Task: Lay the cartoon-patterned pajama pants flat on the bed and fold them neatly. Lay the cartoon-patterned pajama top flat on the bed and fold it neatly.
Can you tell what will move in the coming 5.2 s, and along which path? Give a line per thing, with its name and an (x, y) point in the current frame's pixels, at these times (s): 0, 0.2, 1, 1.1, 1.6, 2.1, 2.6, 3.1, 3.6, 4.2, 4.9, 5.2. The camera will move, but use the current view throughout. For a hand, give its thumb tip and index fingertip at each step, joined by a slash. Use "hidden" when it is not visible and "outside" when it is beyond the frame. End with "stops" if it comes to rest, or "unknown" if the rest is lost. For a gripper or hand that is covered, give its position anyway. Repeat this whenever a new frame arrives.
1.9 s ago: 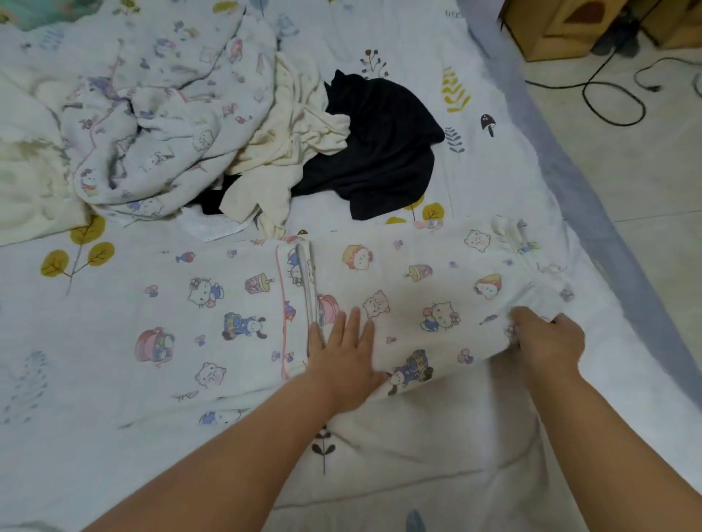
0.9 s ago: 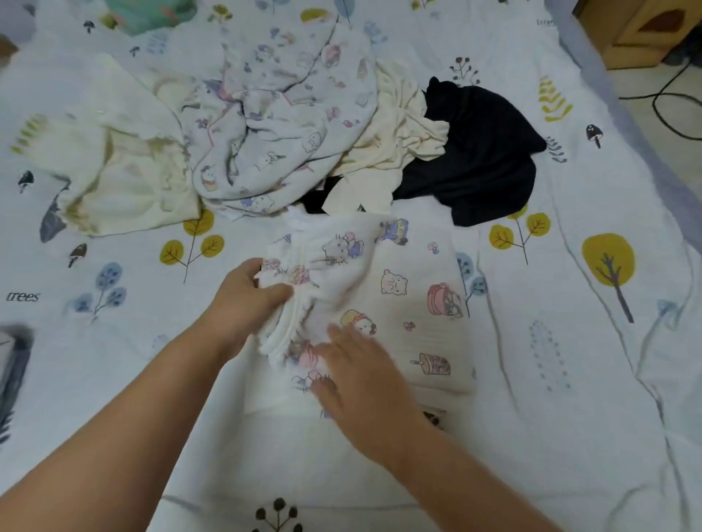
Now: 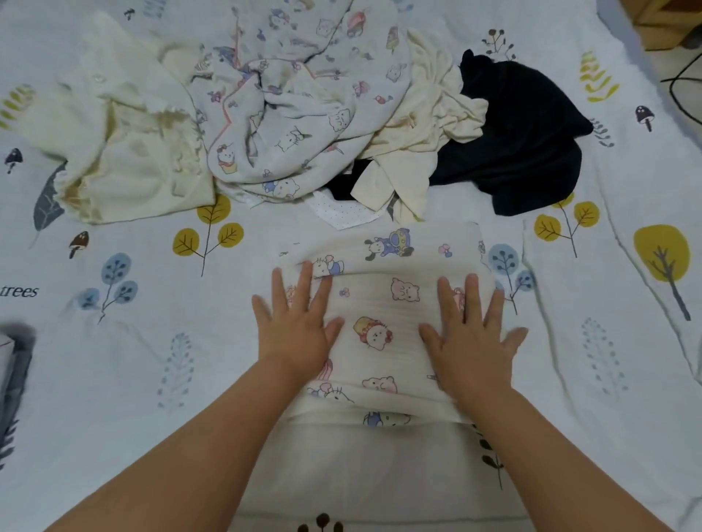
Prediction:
cartoon-patterned pajama pants: (384, 327) (383, 326) (370, 347) (345, 348) hidden outside outside outside outside outside hidden hidden
left hand: (342, 311)/(325, 268) (338, 314)/(323, 268) (283, 330)/(261, 321) (244, 341)/(216, 328) unknown
right hand: (425, 316)/(452, 272) (425, 320)/(447, 276) (439, 317)/(443, 304) (430, 312)/(427, 295) outside outside outside outside outside (114, 285)/(157, 260) (320, 155)/(310, 121) (286, 191)/(288, 165)

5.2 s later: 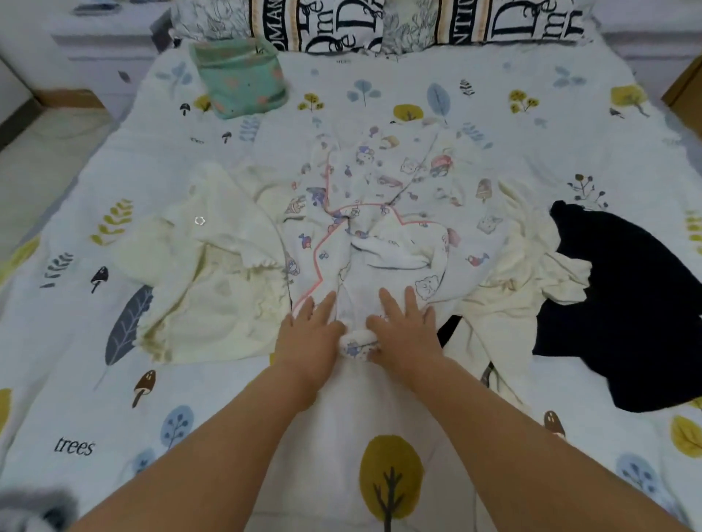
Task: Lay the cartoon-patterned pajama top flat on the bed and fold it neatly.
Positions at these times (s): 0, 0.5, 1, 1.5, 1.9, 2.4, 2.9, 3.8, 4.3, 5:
cartoon-patterned pajama top: (384, 236) (405, 242) hidden hidden hidden hidden hidden hidden hidden hidden
left hand: (338, 339)/(344, 322) (365, 344)/(341, 371) unknown
right hand: (366, 346)/(368, 312) (400, 384)/(423, 353) unknown

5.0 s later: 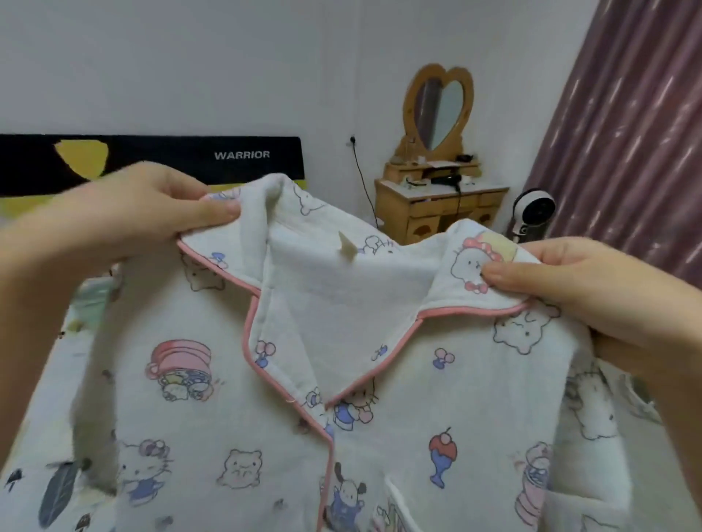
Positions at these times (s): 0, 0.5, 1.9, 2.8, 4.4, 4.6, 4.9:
cartoon-patterned pajama top: (335, 406) (394, 442) (376, 448) (373, 473) hidden (373, 455) (376, 465)
left hand: (244, 203)/(232, 234) (343, 391)/(333, 383) (347, 420)/(336, 404) outside/(282, 526) unknown
right hand: (477, 287)/(455, 303) (438, 394)/(448, 396) (398, 421)/(401, 407) outside/(429, 508) (367, 452)/(358, 455) (393, 433)/(368, 453) (406, 491)/(404, 485)

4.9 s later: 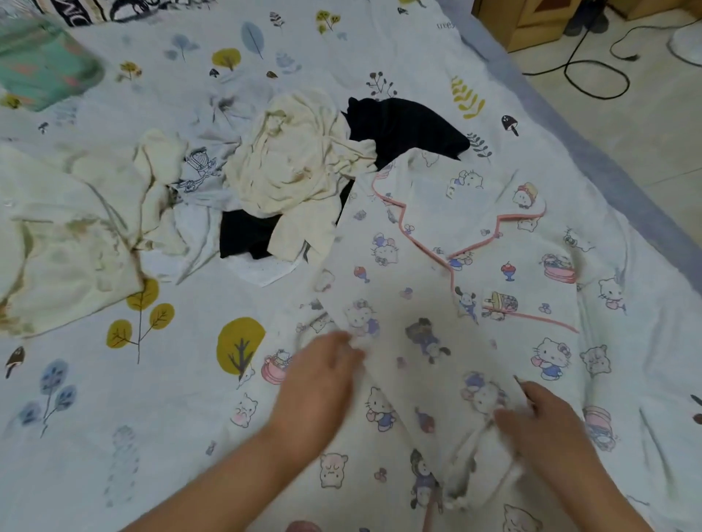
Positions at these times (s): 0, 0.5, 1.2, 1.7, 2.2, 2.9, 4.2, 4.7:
cartoon-patterned pajama top: (439, 356) (420, 342) (415, 324) (419, 334) (419, 346) (479, 363) (404, 361) (424, 355)
left hand: (355, 359)/(364, 333) (254, 303)/(252, 313) (293, 220)/(283, 216) (389, 321)/(383, 284) (467, 411)/(468, 371) (581, 298)/(619, 368) (331, 406)/(333, 408) (343, 397)/(319, 402)
right hand: (495, 411)/(490, 393) (481, 410)/(482, 351) (467, 394)/(471, 343) (427, 394)/(425, 371) (584, 403)/(629, 405) (653, 341)/(640, 328) (529, 372)/(567, 358) (599, 359)/(603, 350)

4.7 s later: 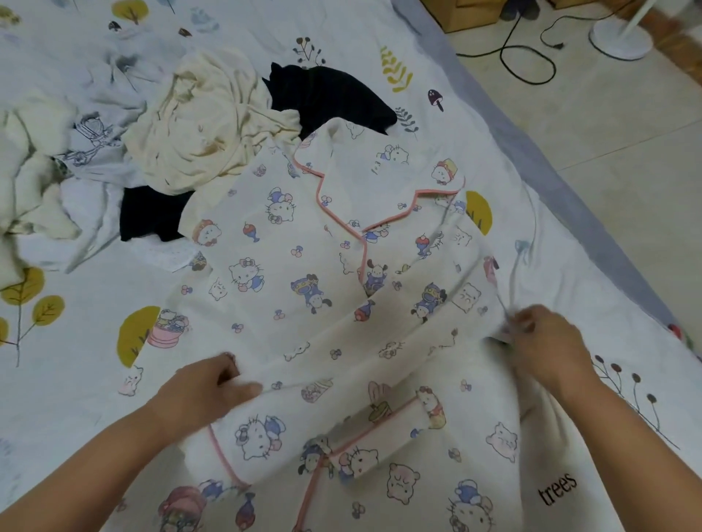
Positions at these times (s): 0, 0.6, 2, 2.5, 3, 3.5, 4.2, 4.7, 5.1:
cartoon-patterned pajama top: (346, 335) (333, 319) (329, 367) (336, 325) (374, 245) (386, 223) (380, 227) (354, 345) (344, 337)
left hand: (260, 384)/(233, 391) (187, 365)/(172, 337) outside/(231, 448) (198, 438)/(218, 447) (276, 156)/(281, 168) (292, 114)/(294, 97) (230, 222)/(215, 236) (185, 370)/(165, 368) (166, 265)/(175, 276)
right hand: (507, 326)/(512, 319) (437, 197)/(454, 170) outside/(382, 520) outside/(411, 499) (514, 203)/(493, 211) (496, 164)/(491, 157) (427, 345)/(408, 297) (382, 418)/(380, 387) (462, 267)/(456, 268)

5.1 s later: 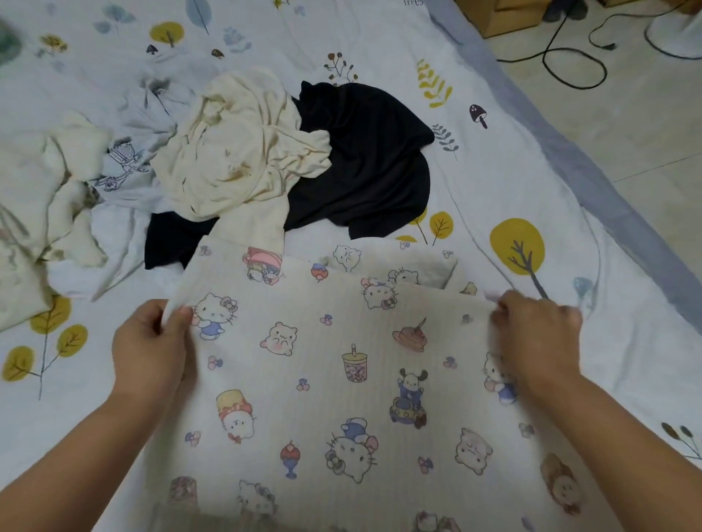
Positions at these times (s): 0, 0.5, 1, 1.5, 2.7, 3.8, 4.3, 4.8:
cartoon-patterned pajama top: (373, 389) (378, 387) (380, 378) (386, 390) (353, 420) (256, 394) (262, 391) (258, 381)
left hand: (185, 303)/(194, 315) (335, 289)/(328, 247) (359, 277)/(344, 236) (368, 368)/(346, 312) (286, 475)/(298, 431) (178, 359)/(193, 335) (218, 308)/(218, 295) (207, 333)/(194, 350)
right hand: (510, 310)/(503, 309) (432, 297)/(437, 259) (436, 289)/(469, 243) (416, 366)/(445, 330) (528, 499)/(549, 517) (276, 422)/(331, 368) (276, 442)/(343, 375) (253, 450)/(333, 377)

